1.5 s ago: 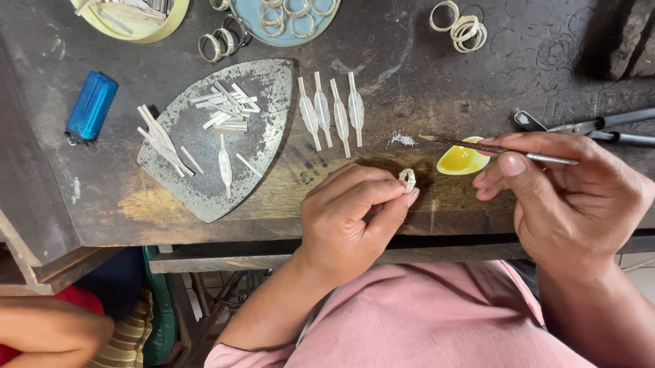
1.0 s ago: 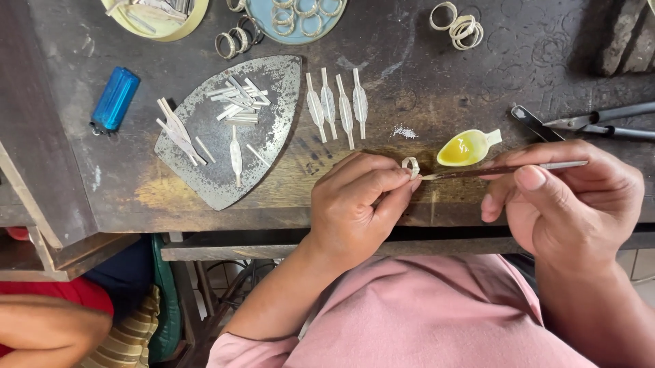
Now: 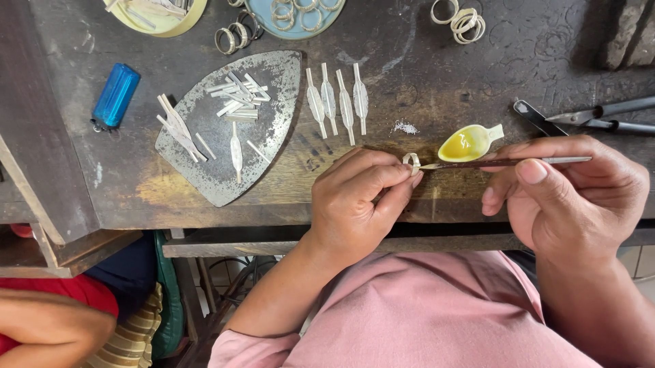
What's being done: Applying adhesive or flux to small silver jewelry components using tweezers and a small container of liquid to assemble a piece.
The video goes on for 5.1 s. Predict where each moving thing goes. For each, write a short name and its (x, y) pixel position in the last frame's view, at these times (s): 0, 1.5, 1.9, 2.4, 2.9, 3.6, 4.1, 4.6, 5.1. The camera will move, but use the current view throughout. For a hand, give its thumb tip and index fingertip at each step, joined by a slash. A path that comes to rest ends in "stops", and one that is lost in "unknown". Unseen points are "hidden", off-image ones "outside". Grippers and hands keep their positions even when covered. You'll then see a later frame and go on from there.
thin brown-handled brush: (505, 163) (509, 162) (505, 164) (521, 156) (487, 130) (517, 159) (511, 167) stops
right hand: (525, 166)/(514, 157) (534, 162)/(520, 157) (525, 164)/(514, 159) (544, 154)/(535, 153) (492, 131)/(494, 121) (540, 162)/(527, 153) (527, 175)/(527, 156) stops

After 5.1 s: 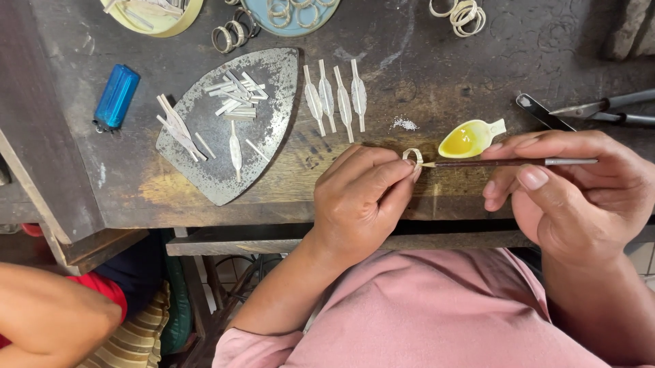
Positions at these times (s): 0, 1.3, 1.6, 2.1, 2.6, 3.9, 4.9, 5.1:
left hand: (407, 162)/(409, 168) (408, 164)/(409, 171) (408, 164)/(408, 170) (408, 165)/(407, 170) (411, 167)/(409, 171) (413, 174)/(406, 175) stops
right hand: (524, 173)/(525, 151) (521, 175)/(521, 153) (522, 174)/(521, 153) (520, 174)/(518, 153) (530, 164)/(521, 152) (527, 161)/(514, 149) (543, 169)/(521, 157) (533, 169)/(516, 156)

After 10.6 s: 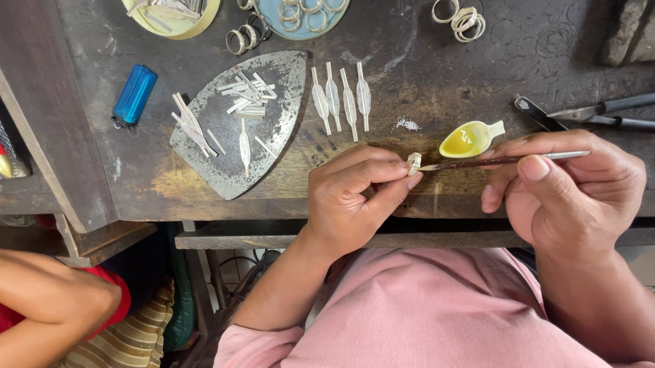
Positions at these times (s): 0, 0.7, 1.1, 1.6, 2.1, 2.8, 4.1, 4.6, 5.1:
small silver ring: (413, 163) (409, 162) (410, 161) (417, 162) (417, 162) (405, 171) (398, 198) (398, 201) (449, 182)
thin brown-handled brush: (504, 160) (503, 162) (501, 158) (506, 158) (515, 157) (527, 154) (520, 168) (529, 163) (568, 146)
left hand: (417, 174)/(408, 173) (420, 171)/(406, 175) (420, 170)/(408, 174) (416, 172)/(408, 167) (415, 171)/(408, 168) (403, 184)/(395, 179) (402, 201)/(395, 211) (406, 207)/(397, 216) (439, 193)/(435, 196)
right hand: (527, 161)/(511, 150) (527, 165)/(513, 152) (526, 160)/(511, 148) (533, 158)/(515, 148) (545, 157)/(528, 149) (562, 158)/(536, 147) (549, 170)/(531, 166) (564, 172)/(546, 160) (585, 154)/(591, 147)

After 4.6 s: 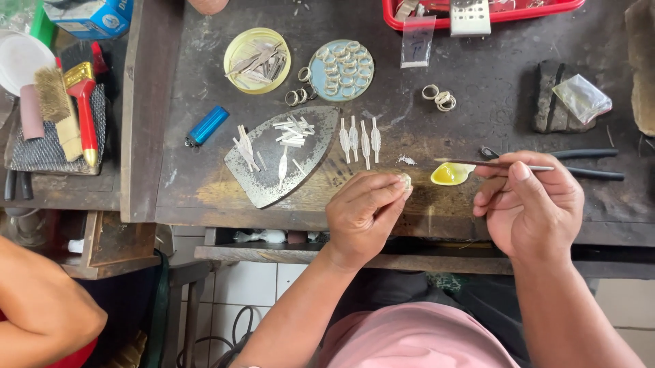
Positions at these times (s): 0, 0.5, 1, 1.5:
small silver ring: (405, 182) (440, 165) (437, 174) (432, 183)
thin brown-handled brush: (493, 165) (517, 158) outside (544, 189)
left hand: (411, 191)/(405, 190) (434, 175)/(431, 174) (437, 182)/(436, 172) (430, 188)/(425, 189)
right hand: (516, 167)/(504, 164) (528, 161)/(532, 158) outside (535, 177)/(525, 166)

